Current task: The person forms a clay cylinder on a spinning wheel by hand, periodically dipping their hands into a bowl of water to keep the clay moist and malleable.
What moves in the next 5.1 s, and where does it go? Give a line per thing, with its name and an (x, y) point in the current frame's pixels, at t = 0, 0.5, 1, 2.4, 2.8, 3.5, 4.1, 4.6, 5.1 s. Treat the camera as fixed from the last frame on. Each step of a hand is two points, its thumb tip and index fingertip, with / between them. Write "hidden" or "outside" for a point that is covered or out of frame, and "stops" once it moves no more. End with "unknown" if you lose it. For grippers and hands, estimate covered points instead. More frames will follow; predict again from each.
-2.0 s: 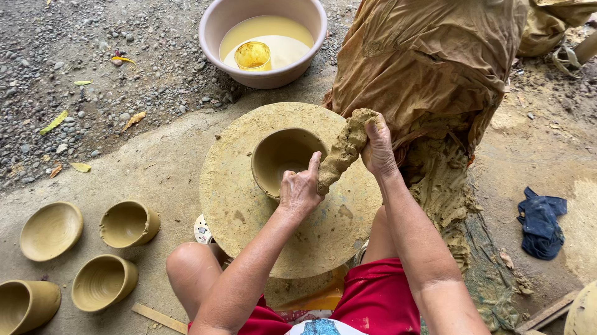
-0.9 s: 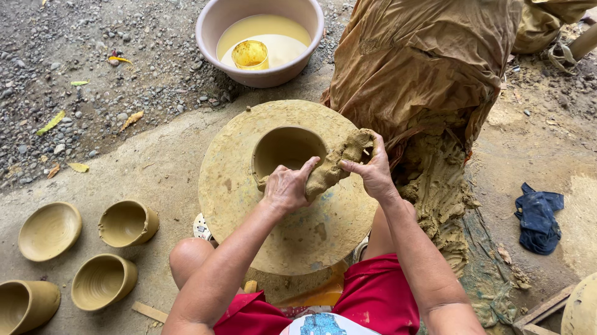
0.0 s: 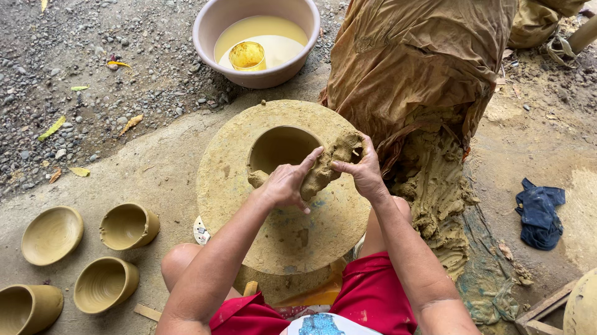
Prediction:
long thick clay coil: (320, 173) (318, 176) (319, 173) (315, 186) (312, 186) (267, 189) (261, 186) (257, 188) (254, 178)
left hand: (306, 213)/(318, 146) (321, 210)/(309, 135) (333, 201)/(307, 128) (314, 208)/(314, 146) (312, 208)/(316, 145) (294, 186)/(314, 145) (321, 207)/(310, 139) (321, 209)/(308, 139) (317, 195)/(309, 142)
right hand: (332, 163)/(347, 133) (331, 164)/(343, 130) (331, 159)/(343, 125) (332, 161)/(331, 140) (330, 167)/(332, 146) (333, 181)/(349, 157) (327, 185)/(350, 168) (335, 178)/(357, 167) (333, 174)/(354, 156)

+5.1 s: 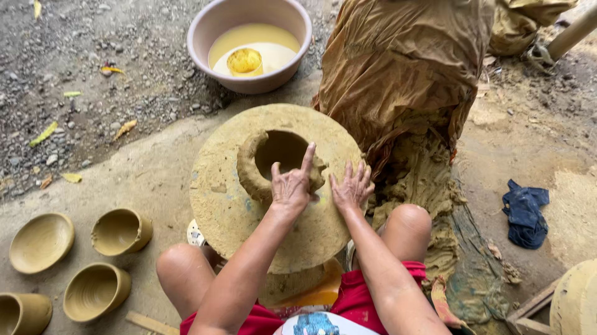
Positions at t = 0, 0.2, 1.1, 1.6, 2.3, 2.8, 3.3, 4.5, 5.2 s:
round pottery wheel: (280, 189) (281, 191) (281, 187) (281, 191) (282, 186) (283, 176) stops
wet clay cylinder pot: (279, 164) (281, 167) (276, 164) (275, 167) (280, 162) (279, 162) (277, 162) (293, 148) (279, 170)
long thick clay coil: (253, 182) (253, 183) (245, 172) (243, 168) (247, 157) (250, 140) (250, 139) (260, 135) (247, 163)
short clay lump: hidden hidden hidden hidden hidden hidden hidden (433, 247) (360, 226)
left hand: (314, 198)/(306, 146) (309, 193)/(315, 146) (293, 185)/(308, 154) (297, 193)/(312, 160) (301, 187)/(297, 189) (296, 198)/(280, 194) (289, 201)/(277, 195) (310, 205)/(304, 171) (365, 235)/(350, 201)
right hand: (330, 178)/(350, 161) (329, 184)/(351, 170) (330, 170)/(349, 157) (318, 193)/(334, 181) (312, 197)/(320, 185) (499, 189)/(508, 182) (388, 221)/(426, 197) (428, 244)/(436, 238) (369, 218)/(359, 208)

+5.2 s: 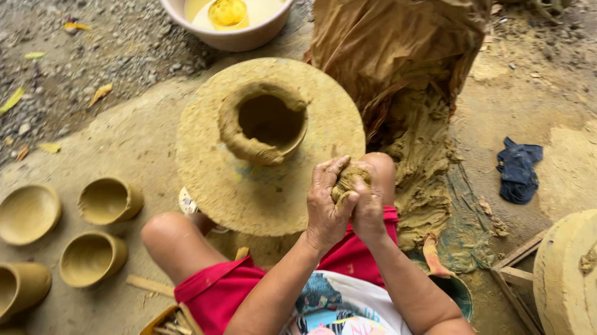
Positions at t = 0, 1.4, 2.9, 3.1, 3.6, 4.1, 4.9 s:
wet clay cylinder pot: (264, 123) (264, 123) (265, 115) (263, 113) (260, 113) (260, 113) (265, 111)
short clay lump: (351, 182) (310, 215) (293, 148) (289, 146) (289, 137) (280, 139) (283, 138)
left hand: (357, 190)/(341, 157) (274, 205)/(288, 149) (270, 136)/(267, 141) (291, 165)/(269, 139) (291, 139)/(284, 132) (260, 140)/(258, 137) (280, 165)/(259, 104)
right hand: (360, 174)/(350, 165) (314, 250)/(298, 205) (302, 148)/(301, 129) (294, 147)/(294, 128) (305, 146)/(290, 117) (294, 165)/(288, 108) (298, 154)/(288, 118)

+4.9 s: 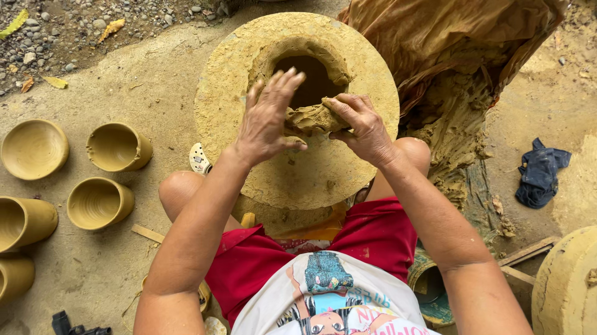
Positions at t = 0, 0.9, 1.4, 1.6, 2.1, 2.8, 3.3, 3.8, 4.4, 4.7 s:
round pottery wheel: (297, 111) (291, 132) (289, 133) (287, 135) (288, 132) stops
wet clay cylinder pot: (300, 86) (302, 95) (297, 99) (298, 100) (301, 95) (301, 96) (304, 98) (298, 98) (301, 96) (300, 92)
short clay lump: (314, 118) (333, 125) (333, 125) (333, 126) (336, 120) (336, 124) hidden hidden hidden hidden
left hand: (306, 149)/(296, 77) (313, 167)/(342, 80) (303, 140)/(324, 85) (320, 156)/(334, 81) (334, 153)/(338, 60) (334, 155)/(336, 73) (340, 157)/(347, 55) (336, 143)/(334, 77) (348, 148)/(331, 68) (354, 135)/(334, 55)
right hand: (327, 138)/(324, 97) (379, 88)/(385, 80) (355, 120)/(382, 108) (355, 124)/(383, 113) (359, 130)/(392, 116) (368, 125)/(405, 110) (362, 134)/(398, 124) (366, 129)/(406, 117) (365, 132)/(404, 120) (364, 129)/(404, 115)

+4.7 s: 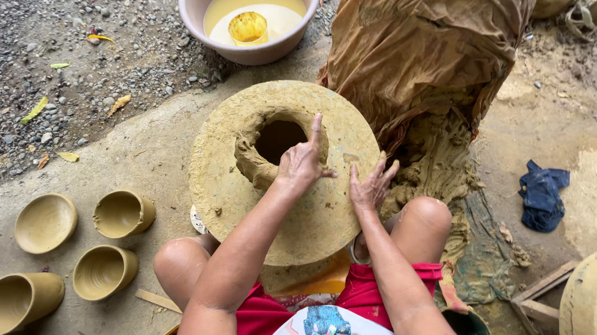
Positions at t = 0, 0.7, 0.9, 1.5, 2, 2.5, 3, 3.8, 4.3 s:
left hand: (337, 179)/(309, 111) (317, 180)/(290, 166) (325, 170)/(299, 164) (331, 154)/(297, 149) (312, 198)/(289, 173) (330, 163)/(303, 169) (343, 153)/(310, 161) (317, 175)/(294, 172) (304, 182)/(287, 164)
right hand: (351, 170)/(387, 153) (334, 165)/(332, 148) (329, 185)/(328, 171) (254, 263)/(246, 243) (330, 156)/(326, 126) (322, 178)/(326, 174) (257, 252)/(252, 231) (323, 184)/(339, 164) (338, 173)/(342, 141)

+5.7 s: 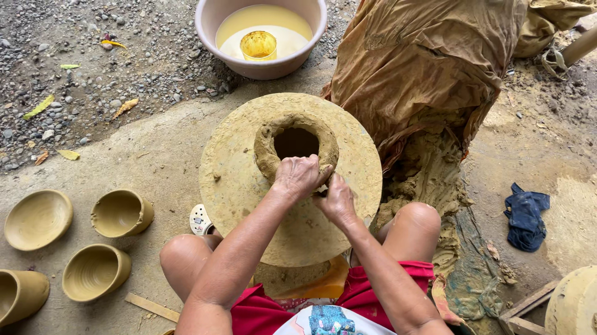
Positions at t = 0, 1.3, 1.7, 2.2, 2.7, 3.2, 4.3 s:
round pottery wheel: (290, 180) (293, 163) (293, 163) (293, 163) (291, 160) stops
wet clay cylinder pot: (296, 151) (299, 141) stops
left hand: (332, 167)/(310, 170) (235, 222)/(222, 202) (258, 185)/(228, 156) (284, 154)/(253, 119) (271, 118)/(264, 107) (258, 137)/(261, 127) (258, 132)/(260, 119)
right hand: (316, 196)/(328, 181) outside (438, 193)/(445, 183) (324, 129)/(339, 122) (324, 114)/(325, 107) (274, 130)/(278, 124) (302, 164)/(302, 163)

